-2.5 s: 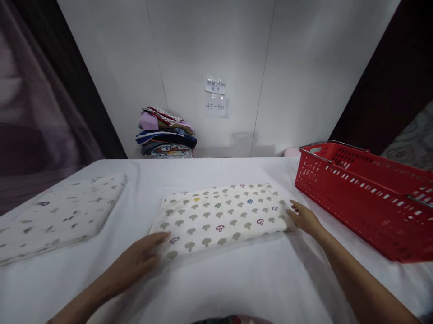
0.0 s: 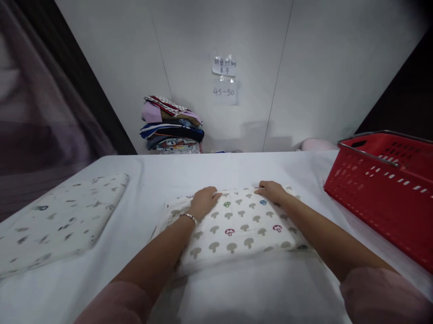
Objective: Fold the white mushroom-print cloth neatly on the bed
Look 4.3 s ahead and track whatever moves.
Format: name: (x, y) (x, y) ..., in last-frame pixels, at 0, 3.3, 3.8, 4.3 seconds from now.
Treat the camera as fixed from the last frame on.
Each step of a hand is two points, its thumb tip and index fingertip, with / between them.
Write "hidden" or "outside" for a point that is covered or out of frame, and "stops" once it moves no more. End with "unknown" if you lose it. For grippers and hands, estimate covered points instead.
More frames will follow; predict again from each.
white mushroom-print cloth: (237, 222) (263, 205) (263, 204) (237, 217)
right hand: (257, 190)/(259, 189) (234, 203)/(236, 191) stops

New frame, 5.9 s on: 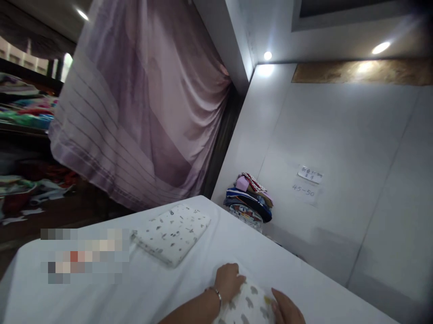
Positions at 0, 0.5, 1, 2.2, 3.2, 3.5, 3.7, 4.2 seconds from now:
white mushroom-print cloth: (252, 309) (248, 310) (248, 307) outside outside outside outside outside
left hand: (241, 278)/(238, 277) (244, 276)/(240, 277) (244, 273)/(242, 274) (256, 283)/(250, 283) (273, 291)/(266, 294) (270, 289)/(265, 294) (270, 289)/(264, 293) (263, 284)/(262, 283)
right hand: (274, 308)/(271, 294) (269, 294)/(265, 302) unknown

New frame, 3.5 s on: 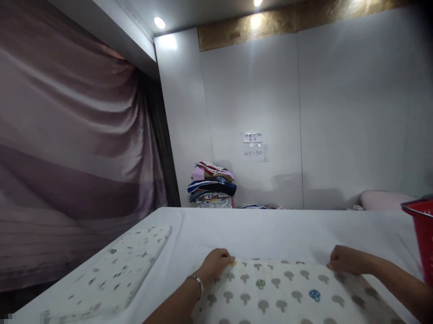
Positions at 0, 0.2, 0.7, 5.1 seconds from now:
white mushroom-print cloth: (279, 300) (280, 302) (286, 322) outside
left hand: (233, 258)/(231, 264) (233, 258)/(231, 264) (226, 258)/(227, 257) (192, 283)/(185, 277)
right hand: (331, 268)/(344, 271) (335, 269)/(342, 273) (340, 269)/(338, 255) outside/(393, 306)

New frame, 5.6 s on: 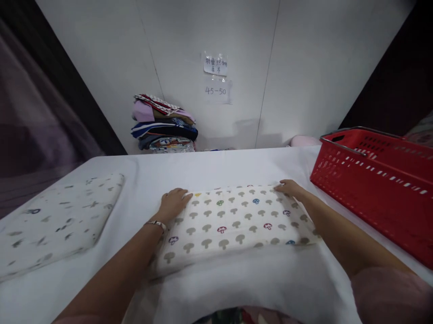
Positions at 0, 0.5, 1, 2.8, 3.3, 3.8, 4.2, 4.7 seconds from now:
white mushroom-print cloth: (233, 221) (233, 219) (235, 220) (249, 221) (249, 220) (244, 221) (242, 222) (239, 219)
left hand: (190, 195)/(188, 194) (191, 196)/(187, 195) (192, 194)/(188, 195) (176, 226)/(161, 220) (171, 226)/(160, 220) (171, 210)/(165, 206) (168, 213)/(163, 203) (167, 213)/(168, 202)

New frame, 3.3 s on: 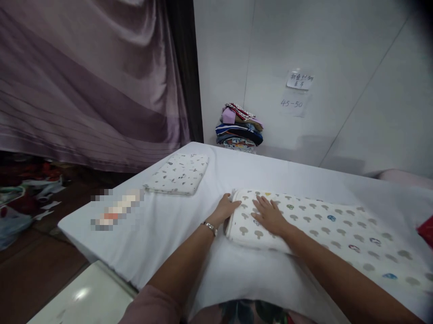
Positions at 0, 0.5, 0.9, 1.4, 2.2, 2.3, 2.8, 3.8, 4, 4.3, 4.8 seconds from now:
white mushroom-print cloth: (313, 229) (308, 227) (305, 226) (304, 222) stops
left hand: (241, 201)/(230, 194) (239, 190)/(233, 186) (238, 191)/(234, 183) (238, 191)/(238, 184) (237, 189)/(239, 184) stops
right hand: (254, 212)/(254, 199) (254, 208)/(252, 198) (254, 192)/(249, 188) (252, 190)/(249, 189) (248, 190)/(246, 190) (248, 190)/(246, 191) (248, 190)/(245, 189) (250, 193)/(248, 194) (250, 193)/(248, 194) (248, 189)/(246, 188) (248, 190)/(246, 189)

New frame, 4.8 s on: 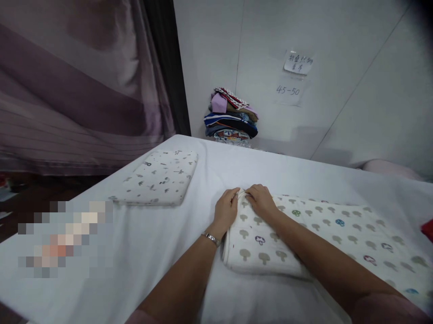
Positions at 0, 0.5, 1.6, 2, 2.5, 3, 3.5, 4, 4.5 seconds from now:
left hand: (236, 196)/(241, 189) (234, 196)/(239, 188) (239, 195)/(239, 189) (240, 200)/(244, 193) (241, 194)/(244, 194) (240, 194)/(245, 194) (239, 190)/(244, 195) (242, 197)/(243, 199) (242, 195)/(245, 195)

